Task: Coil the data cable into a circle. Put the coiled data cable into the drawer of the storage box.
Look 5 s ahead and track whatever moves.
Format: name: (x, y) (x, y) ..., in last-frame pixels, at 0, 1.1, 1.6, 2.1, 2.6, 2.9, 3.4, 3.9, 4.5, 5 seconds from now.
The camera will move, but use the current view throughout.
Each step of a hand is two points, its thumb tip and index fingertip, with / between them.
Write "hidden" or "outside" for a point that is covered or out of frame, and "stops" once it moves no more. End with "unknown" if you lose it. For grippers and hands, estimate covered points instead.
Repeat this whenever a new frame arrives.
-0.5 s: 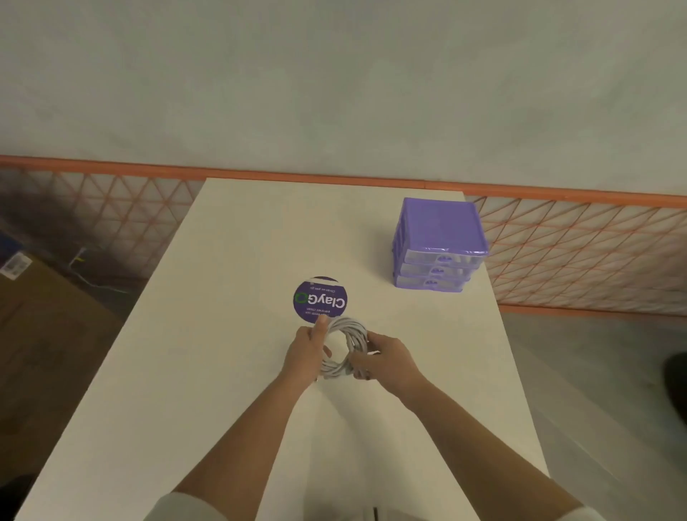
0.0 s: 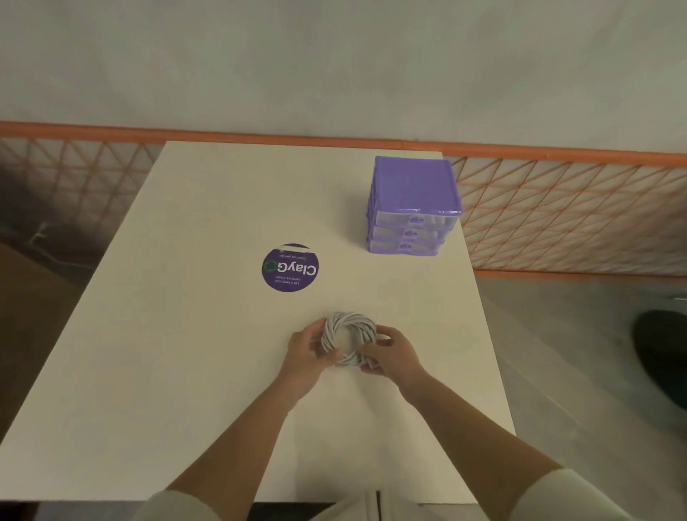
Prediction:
coiled grey data cable: (350, 338) (350, 344) (350, 344) (350, 344) (350, 344) (350, 344) (350, 344) (350, 344) (352, 345) (379, 310)
clear plastic drawer with purple handle: (404, 244) (404, 244) (404, 244) (407, 247) (405, 257) (405, 263) (405, 278) stops
left hand: (341, 357)/(334, 324) (374, 250)/(364, 246) (403, 206)/(391, 204) (401, 206)/(384, 206) (400, 208)/(395, 205) (401, 206)/(400, 204) (404, 204)/(399, 204) (372, 238)/(361, 234) (337, 334)/(329, 344) (364, 302)/(359, 305)
right hand: (356, 351)/(366, 335) (401, 275)/(402, 285) (409, 254)/(406, 258) (404, 250)/(400, 253) (425, 259)/(433, 274) (427, 266)/(440, 270) (445, 291)/(443, 295) (417, 318)/(417, 325) (359, 348)/(377, 345) (392, 311)/(405, 306)

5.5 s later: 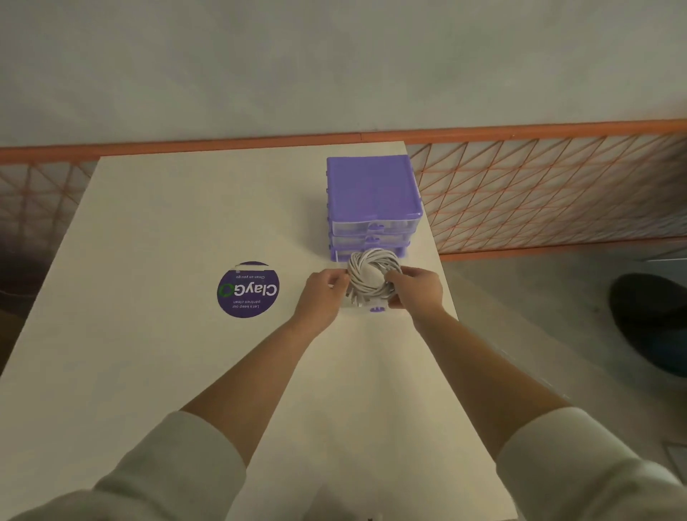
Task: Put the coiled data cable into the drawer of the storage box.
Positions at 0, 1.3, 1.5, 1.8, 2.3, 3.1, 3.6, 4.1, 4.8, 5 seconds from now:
coiled grey data cable: (374, 274) (375, 277) (375, 278) (376, 274) (373, 269) (371, 264) (373, 263) (373, 256) (367, 250) hidden
clear plastic drawer with purple handle: (372, 284) (372, 284) (372, 284) (372, 284) (370, 280) (373, 272) (374, 272) (374, 265) (368, 253) (369, 250)
left hand: (345, 275)/(350, 276) (343, 271)/(332, 260) (356, 218)/(320, 216) (360, 207)/(348, 208) (361, 205)/(348, 209) (359, 204)/(348, 207) (362, 292)/(337, 231) (360, 282)/(334, 232) (346, 256)/(328, 235) (343, 252)/(328, 235)
right hand: (389, 277)/(391, 272) (379, 291)/(387, 271) (371, 317)/(365, 292) (375, 307)/(365, 287) (371, 298)/(363, 283) (359, 276)/(362, 250) (383, 293)/(418, 240) (385, 281)/(403, 235) (394, 255)/(405, 240) (395, 251)/(405, 240)

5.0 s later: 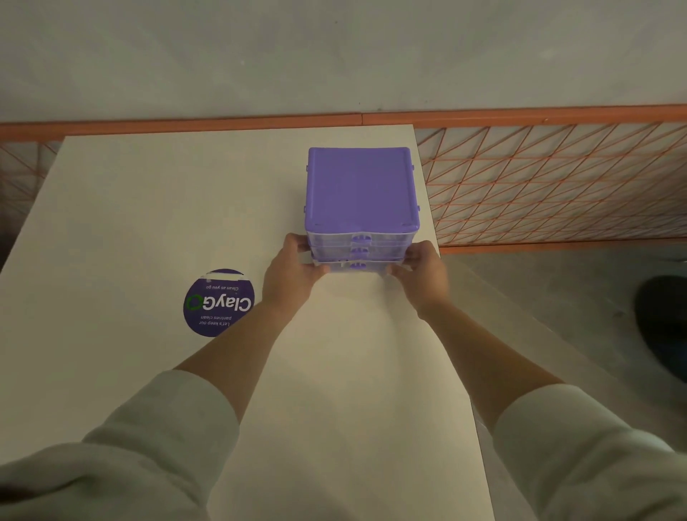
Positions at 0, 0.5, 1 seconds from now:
right hand: (390, 266)/(403, 253) (397, 262)/(405, 255) (403, 258)/(404, 248)

